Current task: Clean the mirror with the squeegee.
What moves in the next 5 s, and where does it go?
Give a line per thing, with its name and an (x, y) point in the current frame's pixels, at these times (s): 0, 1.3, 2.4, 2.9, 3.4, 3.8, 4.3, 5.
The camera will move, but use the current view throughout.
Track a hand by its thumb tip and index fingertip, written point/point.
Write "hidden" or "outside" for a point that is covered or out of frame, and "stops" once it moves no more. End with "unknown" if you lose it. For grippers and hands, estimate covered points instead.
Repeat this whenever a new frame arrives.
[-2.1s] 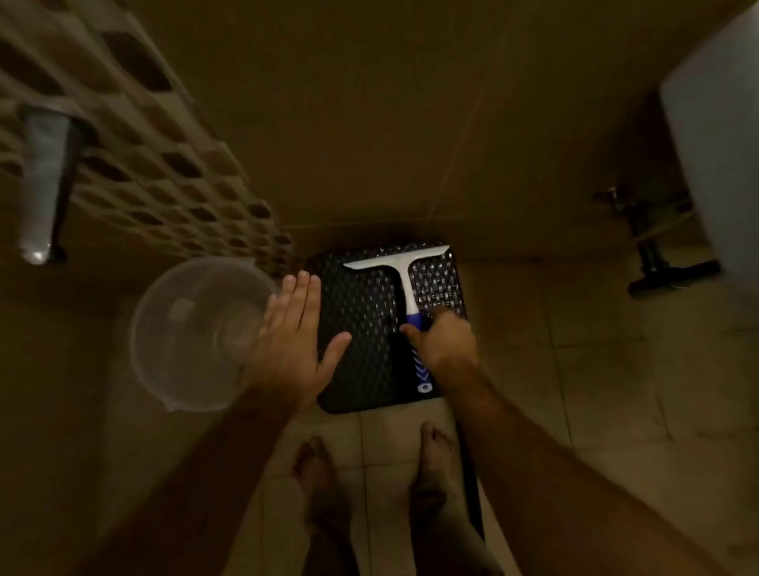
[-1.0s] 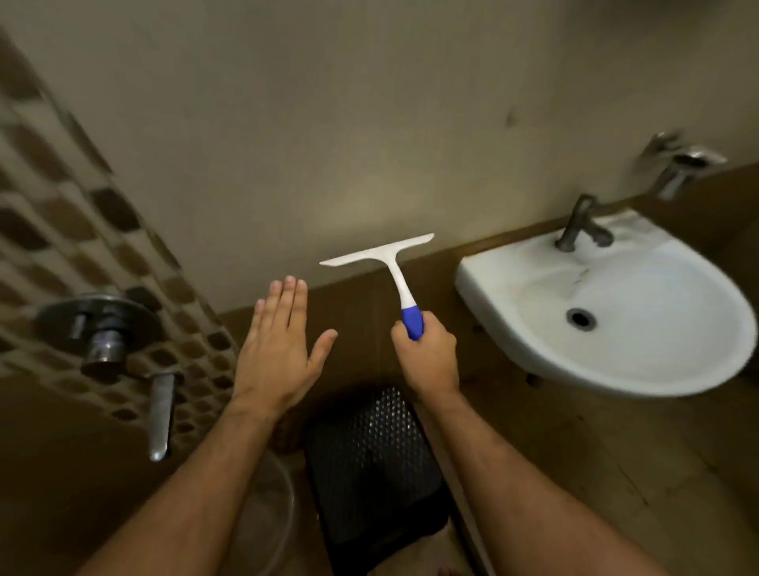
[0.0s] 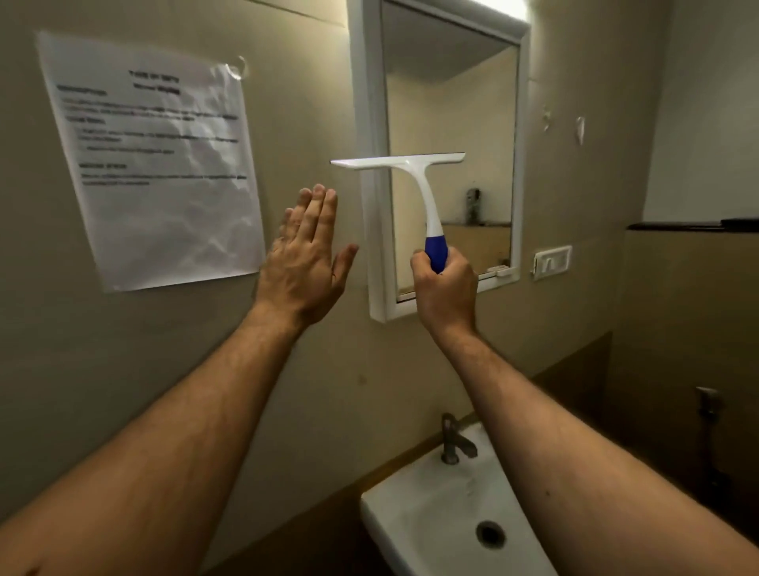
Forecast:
white squeegee with blue handle: (433, 216) (461, 110) (464, 131) (469, 140) (467, 128) (461, 85) (466, 110) (465, 136)
left hand: (351, 239)/(326, 189) (378, 99)/(358, 61) (377, 115)/(358, 79) (376, 119)/(359, 86) (375, 122)/(359, 87) (374, 121)/(358, 86) (375, 123)/(358, 88) (378, 146)/(360, 114)
right hand: (418, 254)/(420, 268) (465, 120)/(444, 148) (469, 141)/(449, 169) (475, 149)/(457, 178) (472, 137)/(453, 167) (466, 92)/(444, 125) (471, 118)/(451, 148) (471, 148)/(451, 175)

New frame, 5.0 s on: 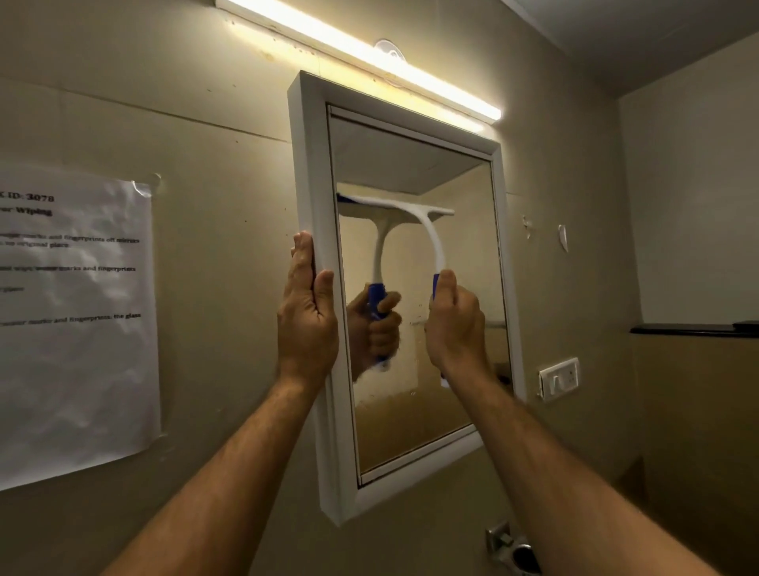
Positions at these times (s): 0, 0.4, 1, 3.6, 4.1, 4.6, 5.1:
white squeegee with blue handle: (439, 257) (449, 263) (445, 283) (458, 385) (455, 338) (448, 274) (453, 262)
left hand: (324, 271)/(302, 233) (325, 273)/(303, 235) (321, 281)/(302, 244) (325, 286)/(303, 252) stops
right hand: (447, 271)/(425, 303) (457, 276)/(436, 310) (455, 295)/(433, 329) (467, 404)/(448, 431) (462, 352)/(441, 387) (455, 277)/(432, 319) (463, 268)/(446, 317)

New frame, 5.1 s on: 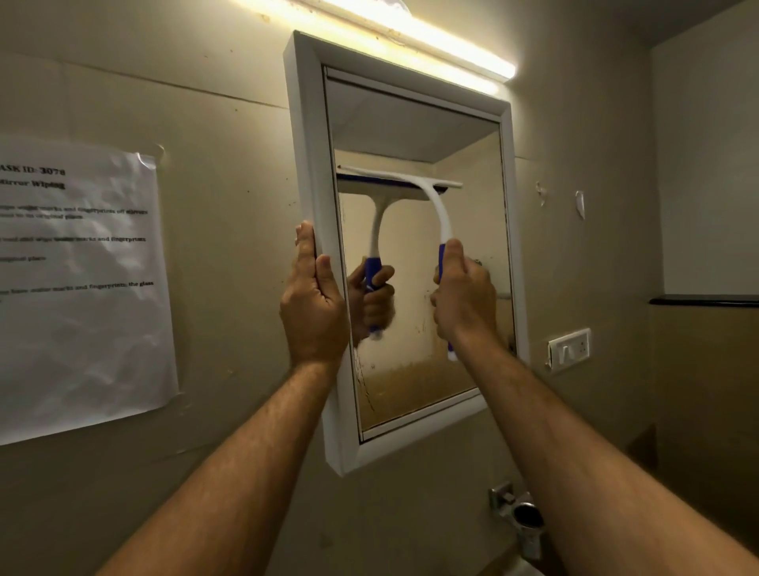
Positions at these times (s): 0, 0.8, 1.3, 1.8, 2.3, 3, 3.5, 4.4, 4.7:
white squeegee with blue handle: (446, 227) (445, 300) (453, 322) (456, 328) (457, 339) (457, 338) (470, 383) (458, 372) (471, 396)
left hand: (323, 255)/(299, 220) (323, 257)/(302, 225) (320, 259)/(302, 226) (317, 263)/(302, 230) (318, 264)/(303, 231) (318, 264)/(304, 231) (316, 271)/(302, 238) (318, 282)/(303, 249) (318, 287)/(303, 255)
right hand: (457, 234)/(439, 282) (449, 308)/(430, 345) (458, 336)/(438, 363) (461, 346)/(440, 372) (463, 358)/(441, 386) (463, 353)/(443, 378) (478, 402)/(459, 430) (466, 393)/(448, 418) (480, 416)/(460, 443)

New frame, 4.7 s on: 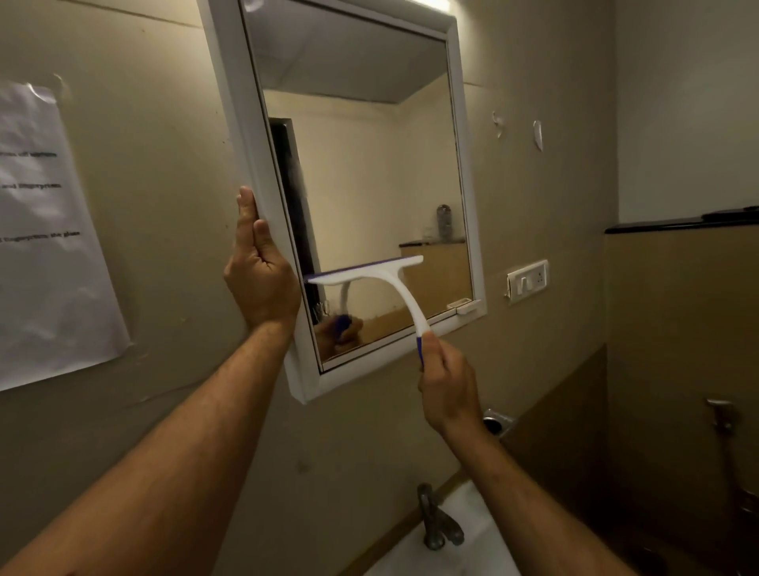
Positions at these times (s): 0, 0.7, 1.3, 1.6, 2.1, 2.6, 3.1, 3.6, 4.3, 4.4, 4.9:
white squeegee with blue handle: (419, 318) (415, 309) (423, 325) (418, 353) (415, 317) (397, 270) (411, 284) (415, 335) (411, 313) (405, 291) (418, 366)
left hand: (258, 223)/(238, 191) (259, 229)/(239, 197) (262, 233)/(243, 200) stops
right hand: (427, 334)/(411, 361) (425, 325)/(409, 351) (431, 341)/(417, 366) (425, 372)/(413, 398) (422, 335)/(409, 363) (402, 284)/(385, 314) (420, 297)/(403, 329) (425, 355)/(411, 379) (418, 332)/(402, 353) (411, 308)/(391, 329) (427, 387)/(414, 414)

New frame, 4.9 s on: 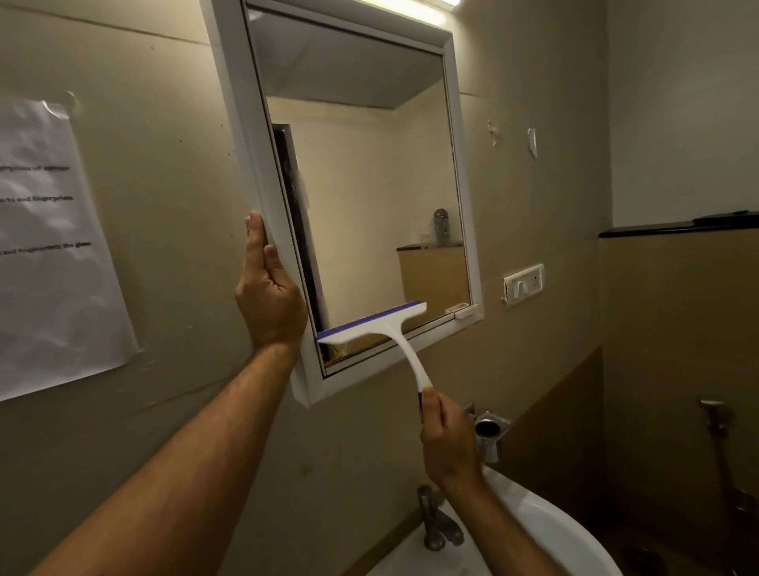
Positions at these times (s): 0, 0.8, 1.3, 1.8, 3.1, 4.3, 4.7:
white squeegee with blue handle: (419, 369) (421, 363) (425, 368) (430, 355) (383, 200) (414, 137) (427, 126)
left hand: (268, 246)/(251, 214) (270, 256)/(253, 226) (270, 259)/(252, 229) (272, 262)/(254, 228) (243, 151)/(219, 92) (266, 104)/(217, 47) (289, 110)/(236, 78)
right hand: (427, 390)/(415, 416) (429, 381)/(419, 411) (433, 385)/(423, 414) (436, 368)/(426, 400) (391, 210)/(375, 251) (424, 146)/(414, 167) (446, 140)/(426, 162)

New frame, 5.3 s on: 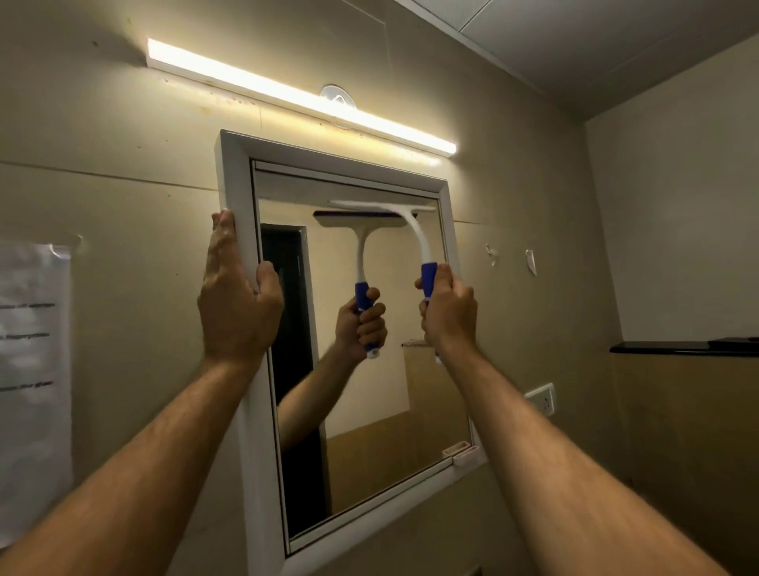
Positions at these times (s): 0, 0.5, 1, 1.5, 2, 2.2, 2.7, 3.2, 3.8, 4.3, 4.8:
white squeegee with blue handle: (425, 248) (429, 274) (439, 289) (435, 294) (439, 298) (448, 343) (453, 346) (445, 338) (452, 359) (448, 358) (449, 367)
left hand: (263, 258)/(221, 211) (263, 246)/(223, 210) (266, 247)/(224, 209) (265, 248)/(223, 210) (265, 249)/(223, 211) (265, 250)/(222, 212) (267, 251)/(223, 212) (265, 251)/(220, 212) (263, 269)/(224, 229) (264, 287)/(223, 246) (255, 288)/(221, 251)
right hand: (444, 262)/(418, 283) (446, 287)/(423, 311) (457, 302)/(435, 329) (453, 309)/(432, 333) (455, 312)/(435, 337) (463, 356)/(445, 381) (469, 361)/(451, 385) (461, 354)/(442, 380) (470, 375)/(450, 404) (466, 373)/(446, 403) (468, 382)/(449, 412)

